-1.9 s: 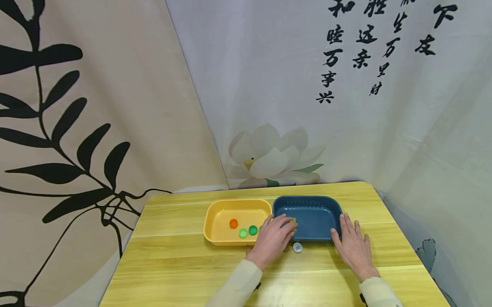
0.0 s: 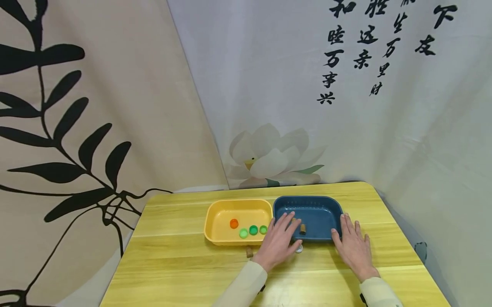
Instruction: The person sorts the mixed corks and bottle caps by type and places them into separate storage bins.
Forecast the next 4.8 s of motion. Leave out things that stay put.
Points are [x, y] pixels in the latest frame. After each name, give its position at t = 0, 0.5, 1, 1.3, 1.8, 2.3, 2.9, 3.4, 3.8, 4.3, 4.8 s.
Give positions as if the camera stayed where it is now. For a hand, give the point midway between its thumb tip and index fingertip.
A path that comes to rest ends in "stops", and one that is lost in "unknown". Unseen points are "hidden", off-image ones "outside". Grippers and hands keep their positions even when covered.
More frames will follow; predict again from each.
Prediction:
left hand: [296, 230] [286, 241] [272, 255] [265, 262] [254, 268] [253, 267] [247, 269] [246, 270] [241, 271] [245, 269] [266, 254]

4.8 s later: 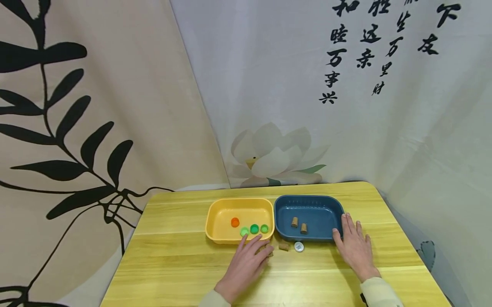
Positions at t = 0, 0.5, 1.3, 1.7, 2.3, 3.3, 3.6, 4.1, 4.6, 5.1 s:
brown cork: hidden [291, 232] hidden hidden [287, 219] stops
left hand: [267, 253] [288, 231] [290, 217] [288, 219] [273, 234] [256, 252] [255, 259] [255, 261] stops

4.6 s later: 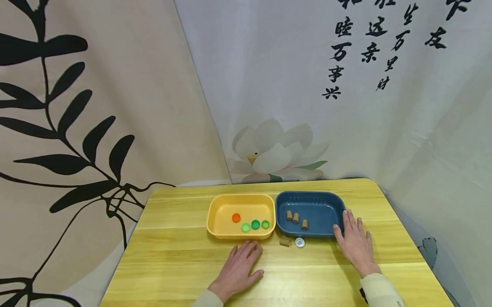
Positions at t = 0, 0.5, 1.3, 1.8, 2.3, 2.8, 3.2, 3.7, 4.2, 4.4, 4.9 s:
brown cork: [259, 247] [261, 255] [267, 259] [280, 249] [292, 223] [302, 215] stops
left hand: [258, 259] [259, 258] [263, 258] [276, 247] [288, 222] [298, 214] [301, 213] [299, 213] [294, 222] [291, 226] [279, 233]

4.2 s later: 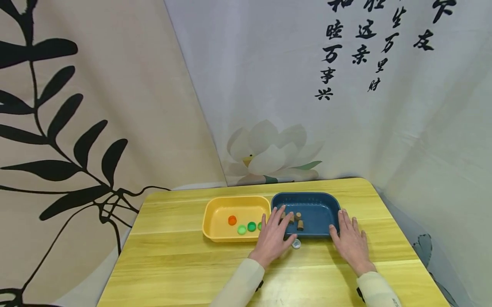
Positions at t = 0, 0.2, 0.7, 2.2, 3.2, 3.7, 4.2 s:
left hand: [289, 223] [287, 227] [275, 234] [248, 241] [248, 243] [247, 243] [253, 240]
right hand: [330, 219] [330, 218] [329, 218] [270, 249] [272, 255] [275, 259] [280, 255]

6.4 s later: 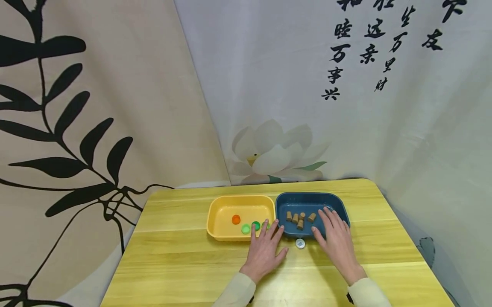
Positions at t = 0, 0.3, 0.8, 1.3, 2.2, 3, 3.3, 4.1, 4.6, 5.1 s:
white bottle cap: [301, 243] [301, 243] [301, 243] [301, 243] [298, 243] [300, 256] [301, 255] [296, 256] [283, 245] [263, 225]
right hand: [312, 220] [322, 223] [321, 230] [302, 245] [290, 252] [292, 258] [292, 255] [291, 255] [277, 244] [257, 224]

